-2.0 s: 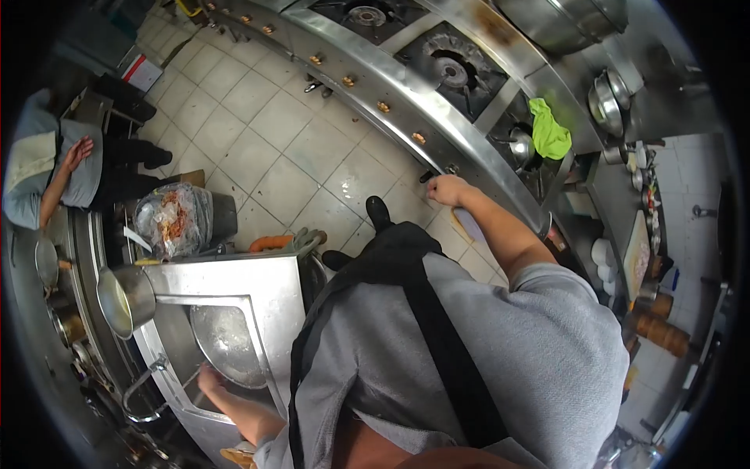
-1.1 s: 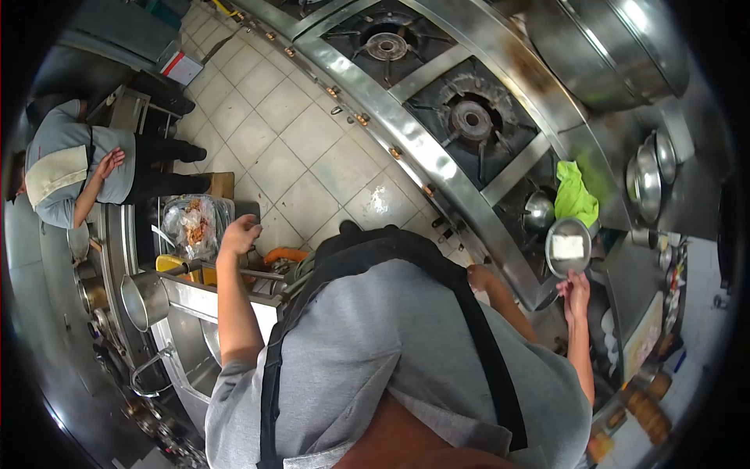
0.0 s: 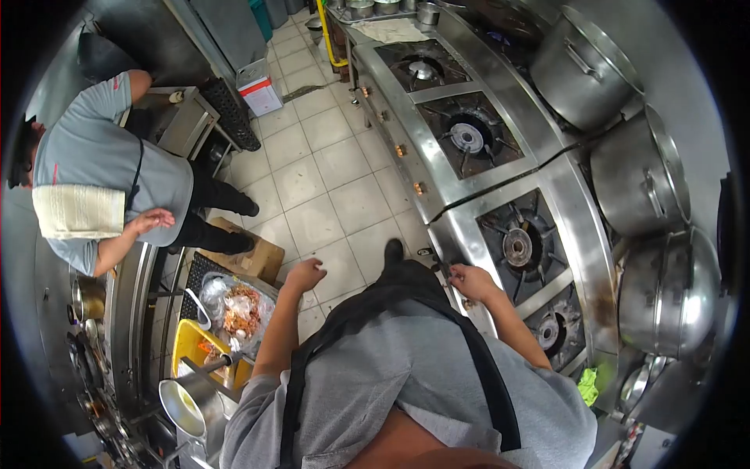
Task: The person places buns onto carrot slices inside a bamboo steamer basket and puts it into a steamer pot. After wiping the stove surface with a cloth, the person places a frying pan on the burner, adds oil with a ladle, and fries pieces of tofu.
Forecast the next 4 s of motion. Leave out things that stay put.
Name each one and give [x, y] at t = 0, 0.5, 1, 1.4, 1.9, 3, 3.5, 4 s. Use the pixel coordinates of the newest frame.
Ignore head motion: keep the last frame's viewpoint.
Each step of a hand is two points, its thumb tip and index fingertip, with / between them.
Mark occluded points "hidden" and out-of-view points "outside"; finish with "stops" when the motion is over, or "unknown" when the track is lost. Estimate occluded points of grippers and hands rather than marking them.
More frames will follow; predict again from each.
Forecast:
left hand: [324, 273]/[319, 265] [323, 178]/[319, 174] [366, 53]/[364, 48] [352, 95]/[350, 96] [362, 105]/[360, 103] [385, 130]/[383, 123] [386, 127]/[383, 121] [361, 79]/[361, 79]
right hand: [451, 280]/[453, 269] [437, 168]/[438, 164] [439, 125]/[444, 124] [399, 125]/[406, 131] [388, 146]/[396, 149] [346, 211]/[353, 219] [349, 205]/[355, 215] [352, 202]/[358, 211]

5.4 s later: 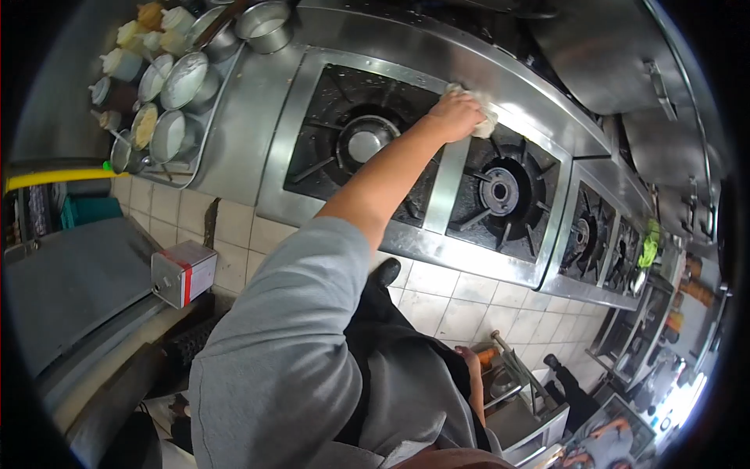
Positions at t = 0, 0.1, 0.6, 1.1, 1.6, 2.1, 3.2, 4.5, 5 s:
beige cloth: [476, 111] [474, 110] [316, 63] [294, 66] [274, 69] [223, 195] [470, 248] [247, 134] [247, 134]
left hand: [471, 119]/[481, 111] [462, 116]/[473, 109] [308, 79]/[315, 68] [240, 263]/[235, 247] [258, 72]/[253, 64] [219, 226]/[211, 220] [477, 288]/[484, 282] [272, 250]/[271, 250] [278, 185]/[276, 181]
right hand: [453, 352]/[456, 346] [454, 357]/[457, 352] [449, 346]/[449, 343] [450, 338]/[449, 336] [457, 343]/[455, 340] [457, 333]/[456, 329] [460, 362]/[460, 359] [293, 239]/[272, 231] [296, 235]/[283, 228]

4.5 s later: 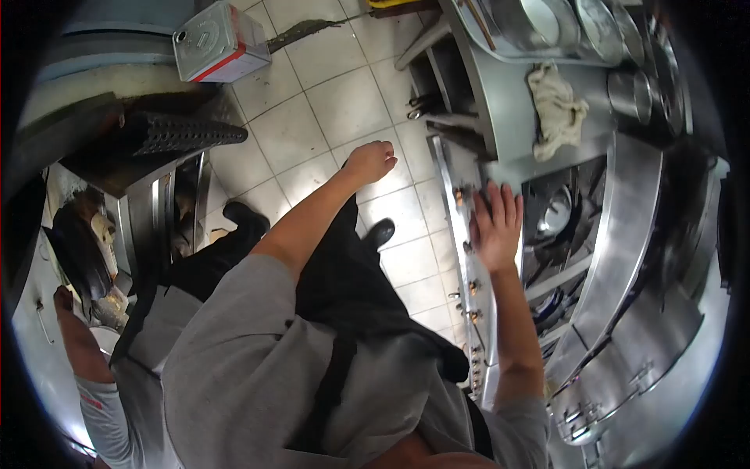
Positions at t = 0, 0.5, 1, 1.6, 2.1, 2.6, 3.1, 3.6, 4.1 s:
black frying pan: hidden hidden [432, 89] [416, 87] [391, 160] [541, 324] [553, 333] stops
left hand: [395, 161]/[389, 155] [431, 102]/[430, 95] [419, 99]/[408, 103] [385, 127]/[375, 134] [337, 244]/[329, 257] [457, 367]/[445, 364] [514, 358]/[506, 356] [516, 346]/[504, 343] [435, 335]/[431, 326]
right hand: [477, 218]/[477, 193] [475, 213]/[475, 195] [478, 213]/[477, 195] [478, 218]/[479, 197] [472, 237]/[478, 221] [436, 383]/[432, 385] [386, 389]/[383, 387] [383, 390]/[378, 388] [405, 399]/[400, 396]

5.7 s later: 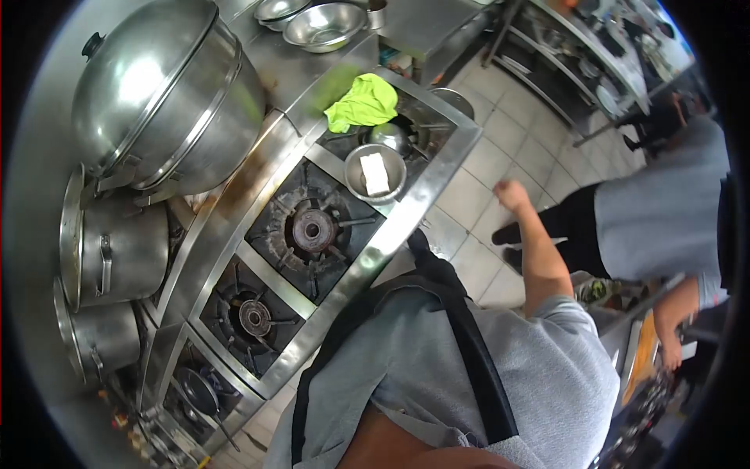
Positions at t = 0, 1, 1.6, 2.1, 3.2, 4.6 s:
long steel ladle with wooden handle: hidden hidden hidden [298, 217] [126, 424] [142, 449]
left hand: [329, 310]/[328, 310] [427, 346]/[423, 347] [400, 404]/[400, 401] [306, 438]/[301, 436] [256, 440]/[257, 438] [272, 450]/[273, 448]
right hand: [493, 192]/[494, 192] [500, 107]/[501, 106] [459, 162]/[465, 163] [293, 248]/[307, 245] [134, 426]/[136, 421] [148, 455]/[152, 450]

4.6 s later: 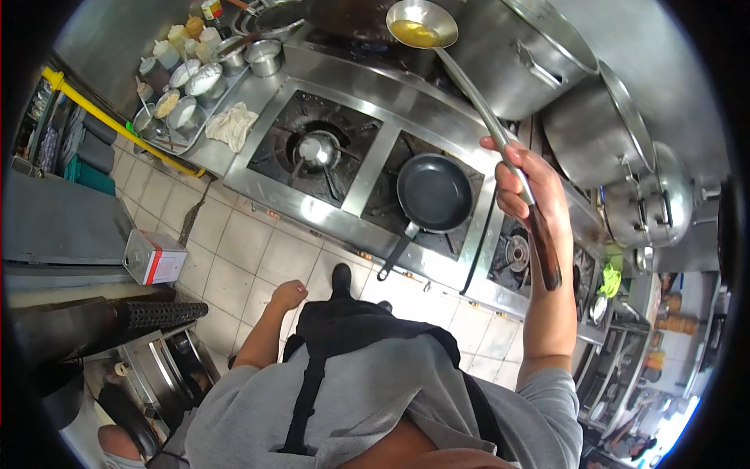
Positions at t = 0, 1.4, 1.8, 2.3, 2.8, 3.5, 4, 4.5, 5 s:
long steel ladle with wooden handle: [483, 111] [485, 255] [482, 250] [493, 265] [504, 270] [479, 270] [508, 286] [504, 286] [453, 264]
left hand: [305, 292]/[301, 290] [362, 250]/[357, 250] [317, 266]/[310, 260] [481, 167]/[482, 148] [490, 155]/[488, 149] [314, 307]/[309, 302] [411, 255]/[403, 256] [388, 237]/[381, 245] [386, 229]/[380, 237]
right hand: [513, 147]/[486, 145] [486, 295]/[481, 288] [482, 296]/[488, 283] [492, 312]/[484, 301] [499, 322]/[492, 309] [479, 314]/[485, 298] [497, 336]/[503, 318] [491, 332]/[496, 316] [443, 306]/[451, 296]

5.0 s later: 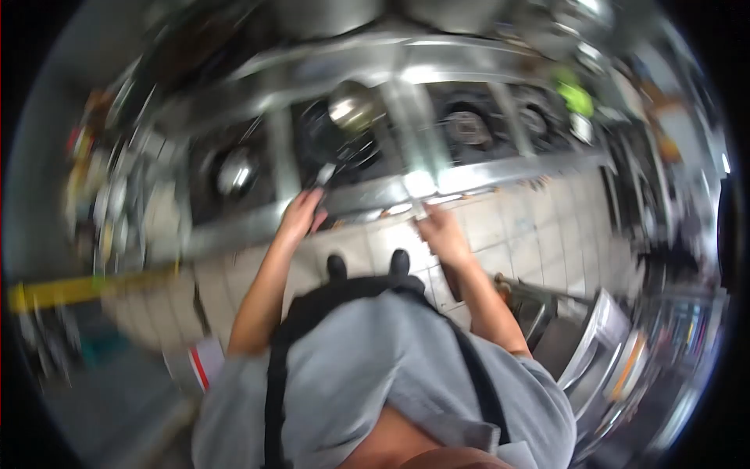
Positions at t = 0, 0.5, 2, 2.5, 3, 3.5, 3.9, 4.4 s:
long steel ladle with wooden handle: [396, 176] [395, 134] [213, 58] [304, 108] [377, 182] [372, 183] [377, 183] [372, 178]
left hand: [319, 191]/[322, 200] [282, 256]/[279, 259] [267, 325]/[267, 326] [267, 312]/[269, 316] [264, 288]/[263, 289] [316, 214]/[325, 213] [317, 209]/[325, 205] [317, 211]/[327, 206]
right hand: [415, 219]/[418, 205] [401, 193]/[393, 185] [224, 59]/[221, 71] [340, 130]/[326, 137] [393, 227]/[390, 220] [389, 240]/[396, 221] [391, 236]/[399, 215] [389, 233]/[396, 213]

